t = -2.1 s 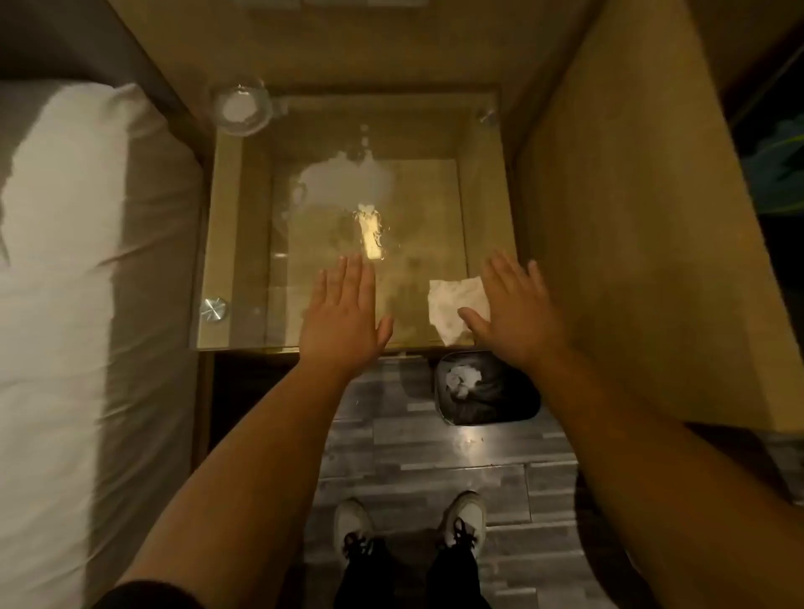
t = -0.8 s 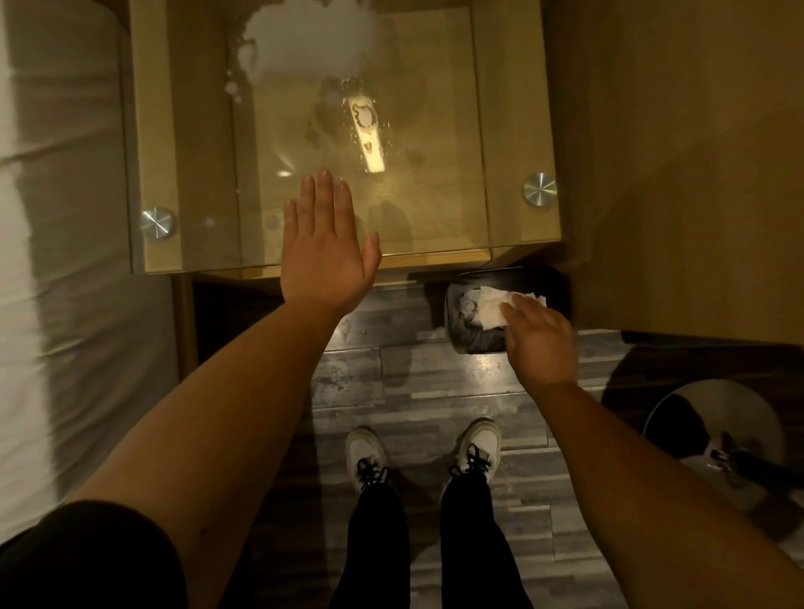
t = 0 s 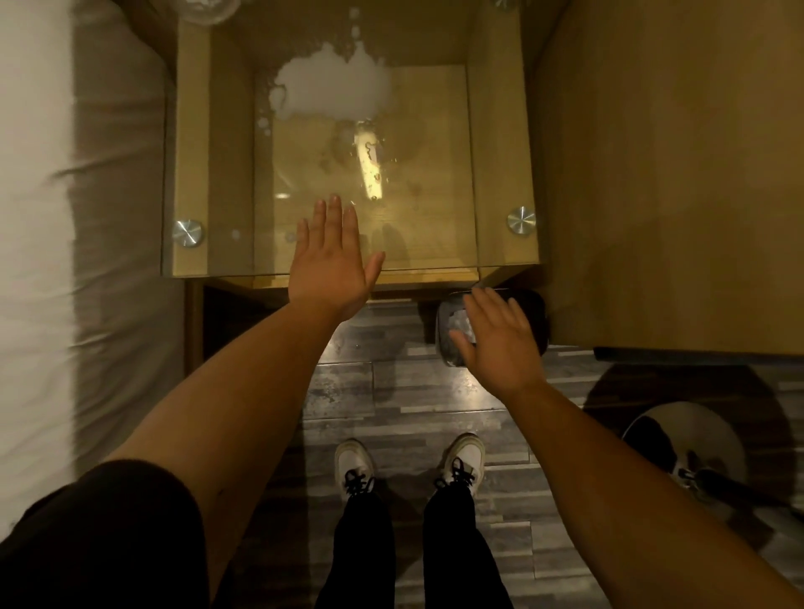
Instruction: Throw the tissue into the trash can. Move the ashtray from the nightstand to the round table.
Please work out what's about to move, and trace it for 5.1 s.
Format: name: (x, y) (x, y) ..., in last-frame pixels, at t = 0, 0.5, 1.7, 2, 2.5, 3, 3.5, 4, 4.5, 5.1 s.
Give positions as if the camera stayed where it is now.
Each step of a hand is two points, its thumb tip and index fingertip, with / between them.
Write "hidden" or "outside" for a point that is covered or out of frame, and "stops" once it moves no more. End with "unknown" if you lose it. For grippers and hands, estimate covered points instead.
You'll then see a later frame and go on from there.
round glass ashtray: (206, 6) (206, 6) (206, 6) (206, 6) outside outside outside (422, 97) (713, 406) outside
left hand: (378, 247)/(344, 202) (316, 249)/(263, 183) (206, 71)/(141, 6) (195, 31)/outside (207, 23)/outside (209, 12)/outside (263, 20)/outside (397, 156)/(394, 26) (696, 488)/(727, 352) outside
right hand: (453, 328)/(466, 296) (366, 242)/(393, 176) (236, 43)/outside (227, 23)/outside (214, 21)/outside (214, 13)/outside (257, 12)/outside (401, 157)/(500, 55) (669, 462)/outside outside

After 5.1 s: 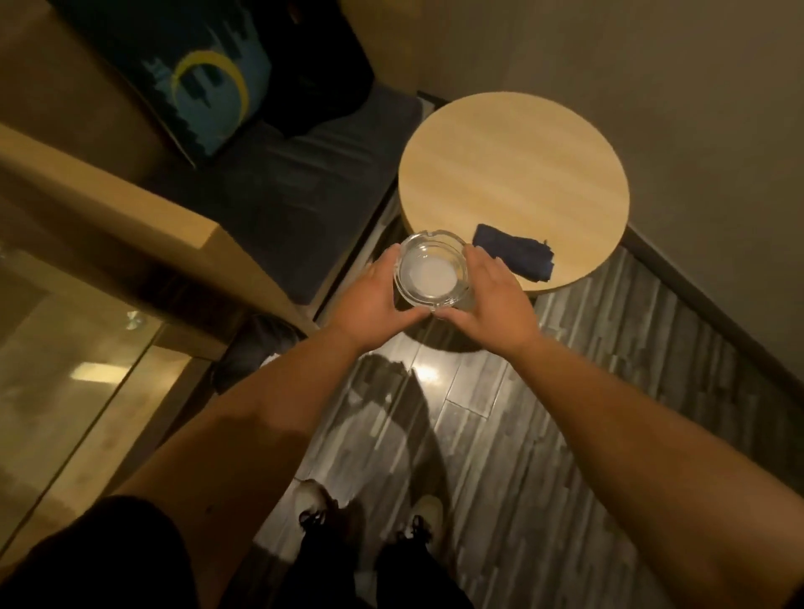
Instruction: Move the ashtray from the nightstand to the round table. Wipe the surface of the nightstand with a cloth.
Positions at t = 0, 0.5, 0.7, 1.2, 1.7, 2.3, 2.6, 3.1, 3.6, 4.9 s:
round glass ashtray: (432, 270) (516, 192) (518, 170) (504, 179) (500, 188) (500, 188) (501, 187) (500, 187) (500, 187) hidden
dark folded cloth: (514, 252) (514, 252) (514, 252) (514, 252) (514, 252) (514, 252) (514, 252) (514, 252) (514, 252) (211, 459)
left hand: (437, 307)/(411, 247) (507, 225)/(494, 169) (511, 199)/(501, 148) (496, 201)/(489, 158) (491, 211)/(480, 172) (491, 209)/(480, 168) (490, 208)/(479, 164) (483, 240)/(483, 203) (527, 292)/(525, 239) (192, 480)/(196, 445)
right hand: (433, 307)/(463, 242) (508, 226)/(549, 174) (508, 201)/(549, 159) (499, 204)/(532, 170) (496, 211)/(526, 179) (496, 214)/(526, 178) (498, 214)/(526, 176) (519, 230)/(535, 207) (559, 275)/(564, 250) (193, 364)/(177, 330)

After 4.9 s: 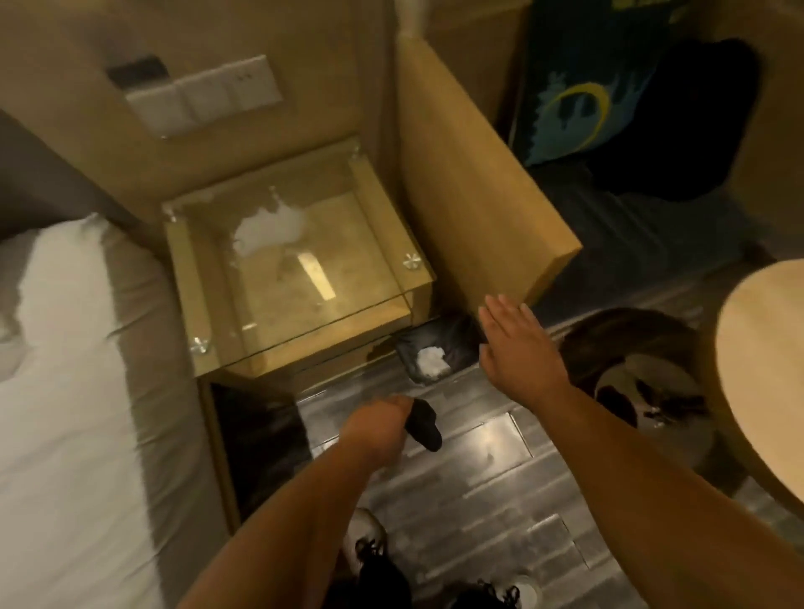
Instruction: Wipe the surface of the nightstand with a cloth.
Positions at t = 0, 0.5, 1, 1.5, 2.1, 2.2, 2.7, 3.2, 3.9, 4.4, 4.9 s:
dark folded cloth: (421, 424) (271, 364) (242, 285) (209, 263) (187, 195) (186, 194) (191, 210) (218, 328) (213, 342) (225, 176) (236, 214)
left hand: (399, 429)/(413, 402) (247, 373)/(261, 350) (224, 296)/(231, 271) (193, 254)/(191, 245) (199, 206)/(192, 185) (199, 205)/(192, 184) (203, 220)/(197, 201) (230, 342)/(227, 322) (202, 343)/(210, 329) (219, 187)/(221, 171) (246, 222)/(242, 202)
right hand: (482, 345)/(484, 307) (320, 287)/(316, 254) (309, 229)/(310, 203) (304, 234)/(320, 212) (313, 239)/(323, 216) stops

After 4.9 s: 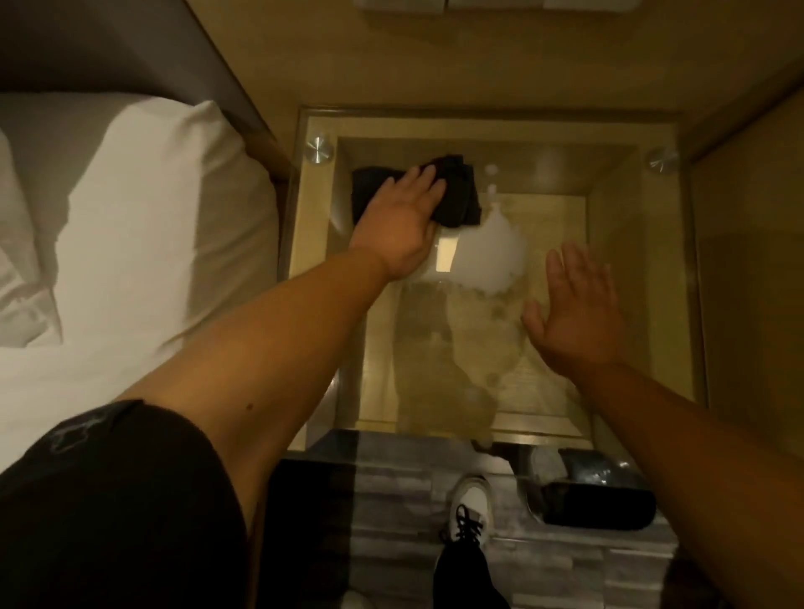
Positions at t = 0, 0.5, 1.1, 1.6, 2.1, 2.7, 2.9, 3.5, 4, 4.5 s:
dark folded cloth: (418, 192) (398, 418) (402, 468) (434, 470) (505, 122) (489, 275) (484, 360) (473, 474) (494, 283) (573, 153)
left hand: (432, 220)/(439, 177) (417, 456)/(421, 401) (425, 517)/(426, 465) (419, 441)/(443, 439) (509, 145)/(515, 112) (506, 311)/(513, 264) (500, 400)/(508, 349) (498, 523)/(493, 476) (479, 260)/(495, 253) (583, 184)/(597, 140)
right hand: (531, 298)/(555, 253) (532, 298)/(557, 251) (533, 297)/(557, 251) (533, 298)/(555, 251) (533, 299)/(555, 256) (599, 313)/(609, 273) (616, 336)/(626, 295) (618, 335)/(630, 296) (619, 339)/(625, 300) (613, 339)/(624, 299)

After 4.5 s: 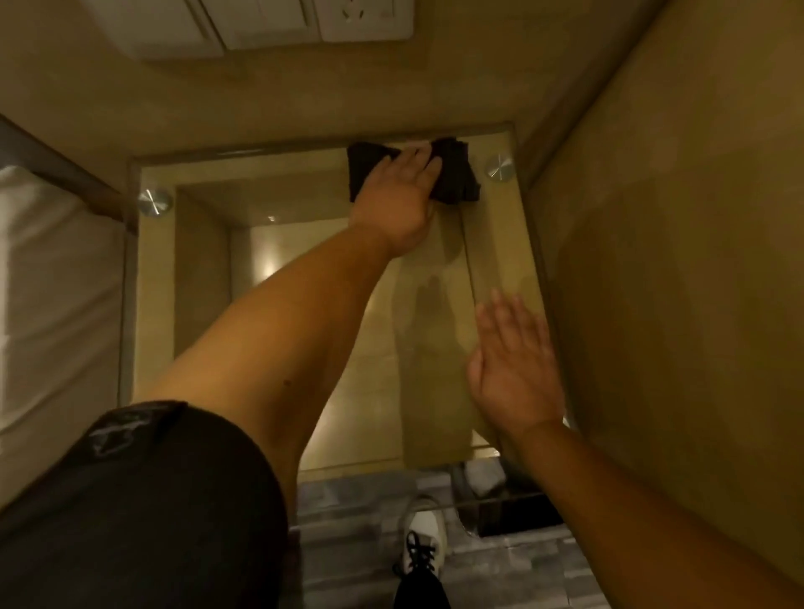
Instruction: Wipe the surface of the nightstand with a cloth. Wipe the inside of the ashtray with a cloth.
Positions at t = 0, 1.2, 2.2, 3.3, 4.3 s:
dark folded cloth: (413, 172) (392, 501) outside outside outside
left hand: (428, 200)/(433, 157) (405, 554)/(411, 497) outside outside outside
right hand: (476, 348)/(485, 306) (491, 355)/(492, 317) outside outside outside

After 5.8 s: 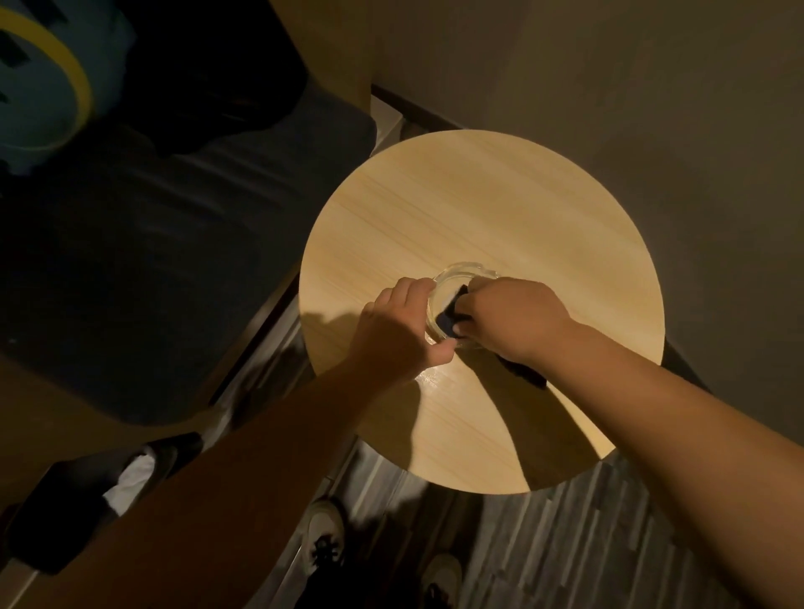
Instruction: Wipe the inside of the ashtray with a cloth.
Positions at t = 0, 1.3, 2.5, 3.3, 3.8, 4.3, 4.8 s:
dark folded cloth: (455, 314) (447, 294) (447, 312) (477, 321) (475, 321) (472, 320) (466, 323)
right hand: (451, 321)/(459, 317) (459, 302)/(454, 288) (453, 316)/(447, 318) (487, 322)/(478, 319) (484, 319)/(477, 316) (475, 318)/(477, 313) (471, 321)/(472, 317)

